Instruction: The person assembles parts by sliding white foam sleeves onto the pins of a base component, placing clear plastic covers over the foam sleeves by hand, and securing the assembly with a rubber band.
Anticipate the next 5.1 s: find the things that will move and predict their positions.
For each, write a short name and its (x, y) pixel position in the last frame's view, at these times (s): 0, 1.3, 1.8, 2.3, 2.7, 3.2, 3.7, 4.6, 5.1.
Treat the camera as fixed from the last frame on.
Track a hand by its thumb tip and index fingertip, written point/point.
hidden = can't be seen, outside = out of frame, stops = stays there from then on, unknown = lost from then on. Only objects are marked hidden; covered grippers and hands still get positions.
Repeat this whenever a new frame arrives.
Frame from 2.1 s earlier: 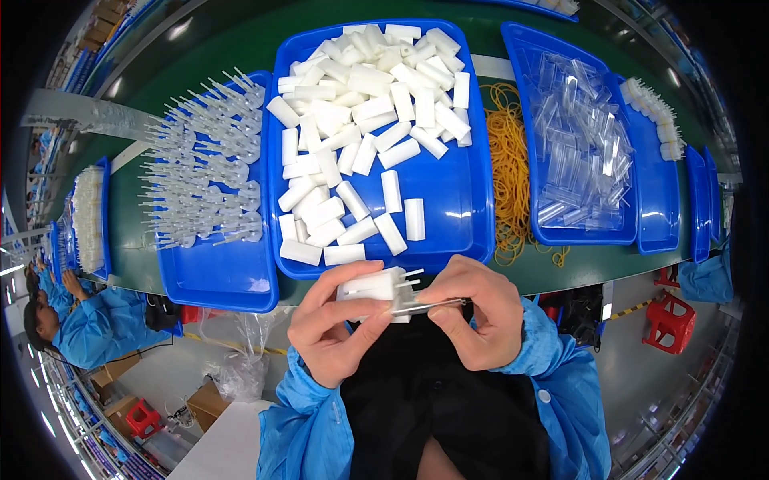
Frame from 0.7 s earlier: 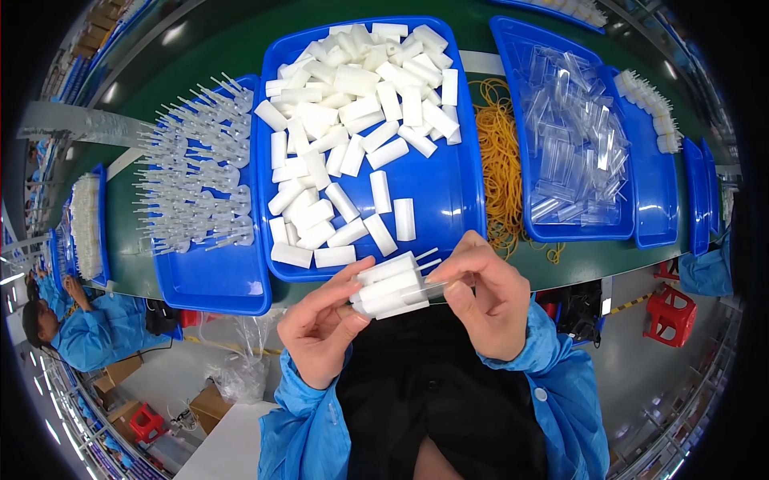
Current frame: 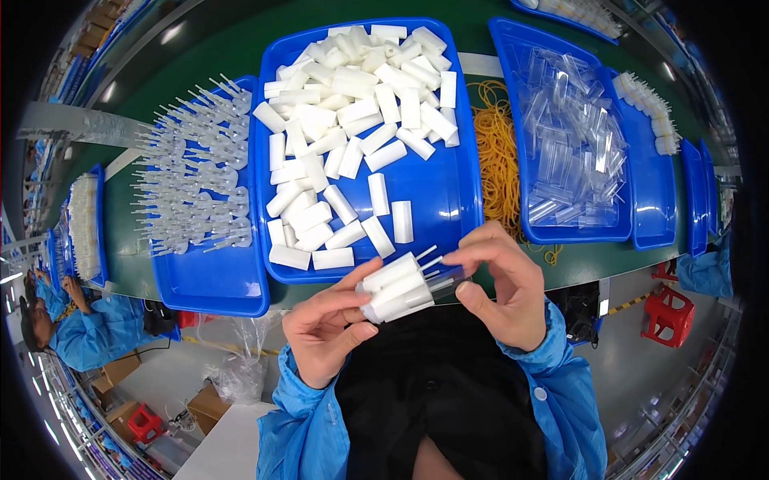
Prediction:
pinned base with white foam sleeves: (395, 289) (408, 305) (398, 297) (402, 287) (412, 298) (393, 293) (388, 290) (377, 286) (381, 286)
clear plastic cover: (437, 284) (418, 319) hidden hidden hidden hidden hidden hidden hidden
clear plastic cover: hidden hidden hidden (547, 232) (560, 238) (478, 295) (470, 291) (472, 276) (468, 278)
left hand: (378, 328)/(368, 295) (393, 338)/(383, 292) (382, 332)/(369, 273) (374, 311)/(371, 262) (380, 316)/(376, 280) (382, 321)/(362, 281) (384, 321)/(374, 294) (372, 320)/(353, 294) (377, 322)/(358, 296)
right hand: (453, 291)/(454, 258) (440, 332)/(447, 306) (493, 266)/(503, 242) (547, 247)/(548, 219) (560, 242)/(560, 229) (490, 288)/(471, 284) (478, 293)/(479, 270) (497, 269)/(486, 250) (463, 289)/(478, 256)

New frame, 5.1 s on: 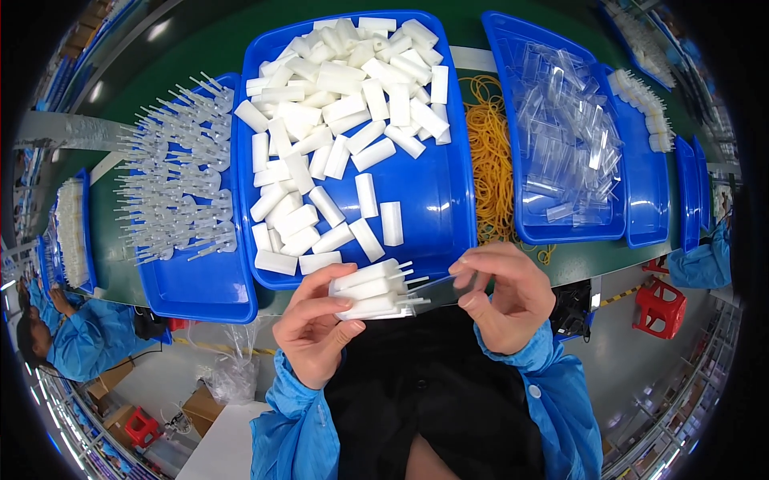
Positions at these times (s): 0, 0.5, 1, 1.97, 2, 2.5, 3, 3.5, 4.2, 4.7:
pinned base with white foam sleeves: (370, 292) (363, 294) (353, 298) (367, 298) (369, 298) (376, 293) (390, 308) (381, 301) stops
clear plastic cover: (459, 283) (418, 293) (395, 309) (414, 295) (415, 297) (419, 287) (402, 318) hidden hidden hidden
clear plastic cover: hidden hidden hidden hidden hidden hidden hidden hidden (543, 174) (543, 214)
left hand: (367, 328)/(347, 302) (371, 328)/(360, 305) (375, 326)/(364, 313) (355, 329)/(342, 297) (355, 330)/(342, 294) (365, 334)/(345, 280) (379, 345)/(368, 288) (362, 335)/(347, 279) (353, 321)/(343, 282) (361, 330)/(346, 284)
right hand: (455, 293)/(469, 261) (432, 306)/(441, 279) (419, 315)/(426, 291) (436, 297)/(441, 278) (435, 299)/(440, 279) (437, 292)/(435, 266) (428, 327)/(435, 304) (474, 264)/(478, 234) (529, 165)/(549, 157) (549, 218)/(533, 200)

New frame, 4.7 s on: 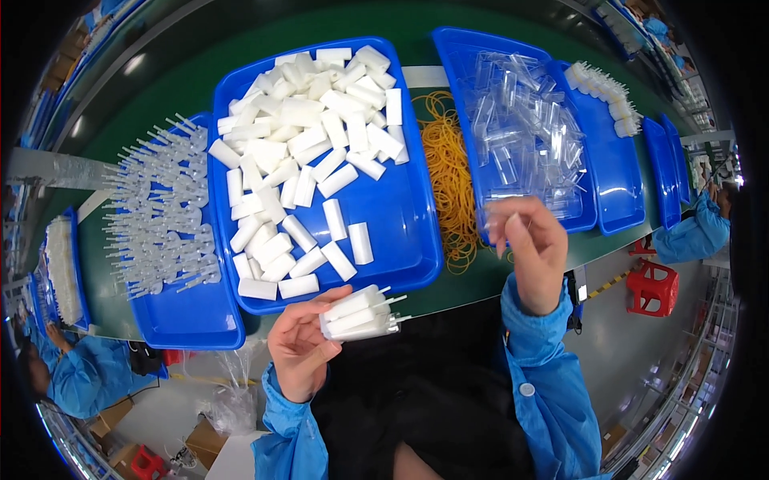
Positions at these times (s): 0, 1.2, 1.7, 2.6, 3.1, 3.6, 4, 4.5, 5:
pinned base with white foam sleeves: (358, 314) (352, 319) (344, 317) (338, 322) (339, 315) (348, 315) (355, 316) (347, 313) (355, 320)
clear plastic cover: (505, 216) (396, 312) (385, 314) (377, 330) (372, 319) (386, 313) (389, 311) (397, 307) (397, 320)
left hand: (343, 345)/(324, 303) (361, 355)/(342, 324) (354, 345)/(344, 326) (359, 341)/(348, 332) (352, 337)/(341, 329) (350, 343)/(332, 314) (349, 349)/(334, 309) (349, 353)/(323, 310) (351, 356)/(325, 305)
right hand: (510, 219)/(494, 204) (412, 310)/(409, 297) (402, 312)/(395, 302) (389, 331)/(381, 320) (393, 318)/(388, 305) (400, 307)/(393, 297) (403, 307)/(397, 296) (411, 312)/(405, 291) (420, 324)/(417, 300)

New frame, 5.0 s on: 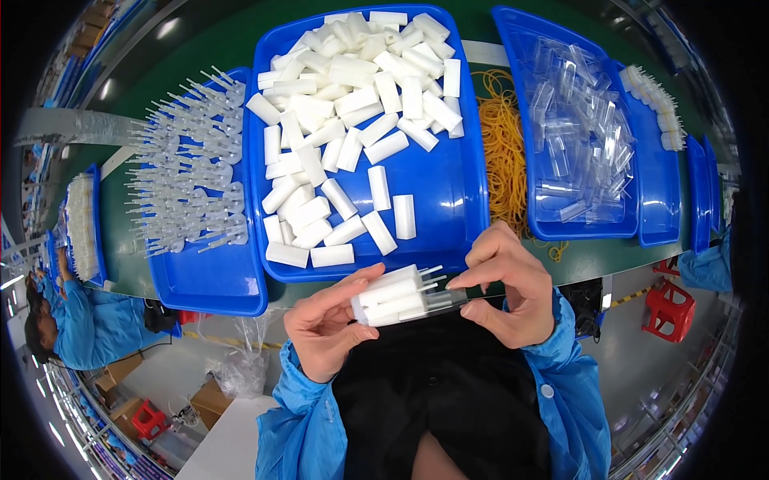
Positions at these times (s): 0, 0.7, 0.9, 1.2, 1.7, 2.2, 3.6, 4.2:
pinned base with white foam sleeves: (390, 298) (404, 311) (403, 308) (403, 303) (386, 303) (395, 299) (388, 292) (371, 291)
clear plastic cover: (435, 304) (413, 323) (412, 323) (413, 316) hidden hidden hidden hidden
clear plastic cover: hidden hidden hidden hidden hidden (543, 139) (439, 293) (411, 306)
left hand: (380, 336)/(360, 279) (395, 352)/(385, 295) unknown
right hand: (458, 311)/(459, 284) (440, 337)/(447, 307) (439, 338)/(445, 308) (440, 334)/(447, 298) (547, 165)/(567, 155) (538, 147)/(550, 144) (453, 292)/(460, 276) (435, 303)/(438, 286)

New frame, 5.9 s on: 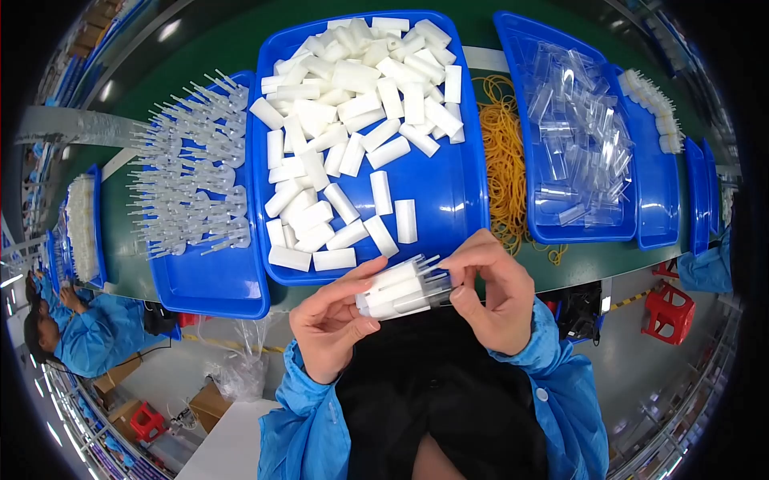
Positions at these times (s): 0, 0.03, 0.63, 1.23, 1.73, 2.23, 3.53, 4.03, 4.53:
pinned base with white foam sleeves: (393, 292) (393, 291) (392, 301) (400, 293) (384, 291) (397, 300) (388, 296) (370, 293) (370, 290)
clear plastic cover: (436, 286) (438, 285) (421, 306) (412, 303) hidden hidden hidden hidden hidden
clear plastic cover: hidden hidden hidden hidden (565, 203) (560, 224) (433, 299) (411, 307) (415, 300)
left hand: (382, 324)/(367, 277) (382, 325)/(367, 278) (384, 336)/(363, 276) (393, 332)/(376, 278) (352, 315)/(354, 264) (368, 324)/(369, 276) (384, 329)/(382, 304) (394, 319)/(385, 302) (389, 313)/(385, 299)
right hand: (445, 292)/(449, 269) (448, 292)/(452, 267) (443, 314)/(448, 289) (434, 303)/(441, 279) (564, 213)/(573, 198) (573, 235)/(568, 221) (444, 296)/(447, 280) (426, 307)/(427, 292) (427, 299)/(429, 283)

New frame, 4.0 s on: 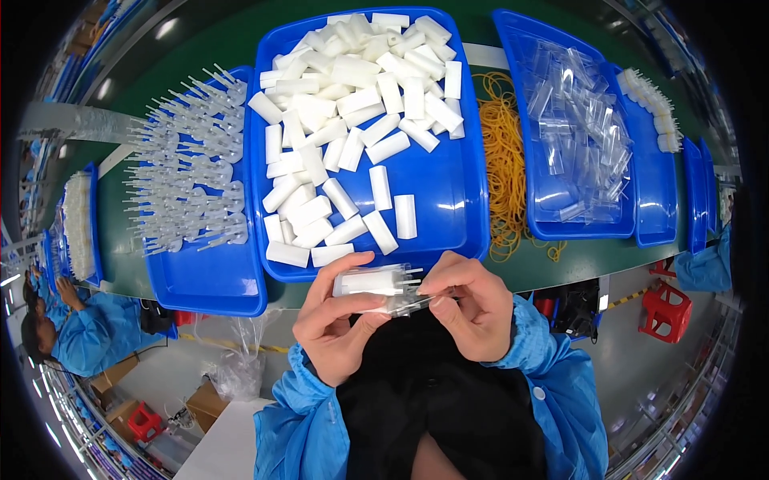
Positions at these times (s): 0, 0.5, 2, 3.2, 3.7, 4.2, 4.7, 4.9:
pinned base with white foam sleeves: (369, 289) (369, 287) (384, 293) (393, 289) (392, 296) (392, 304) (401, 306) (402, 311)
clear plastic cover: (411, 304) (415, 296) (417, 301) (441, 278) (428, 297) (417, 313) (423, 317) (425, 322)
left hand: (394, 316)/(384, 299) (388, 310)/(384, 296) (393, 320)/(387, 302) (370, 315)/(375, 290) (382, 335)/(368, 291) (379, 337)/(363, 277) (393, 345)/(381, 279) (390, 352)/(382, 283)
right hand: (426, 304)/(426, 289) (426, 296)/(429, 279) (437, 301)/(441, 284) (456, 282)/(455, 257) (449, 300)/(454, 281) (442, 318)/(452, 291) (452, 325)/(450, 296) (453, 334)/(450, 304)

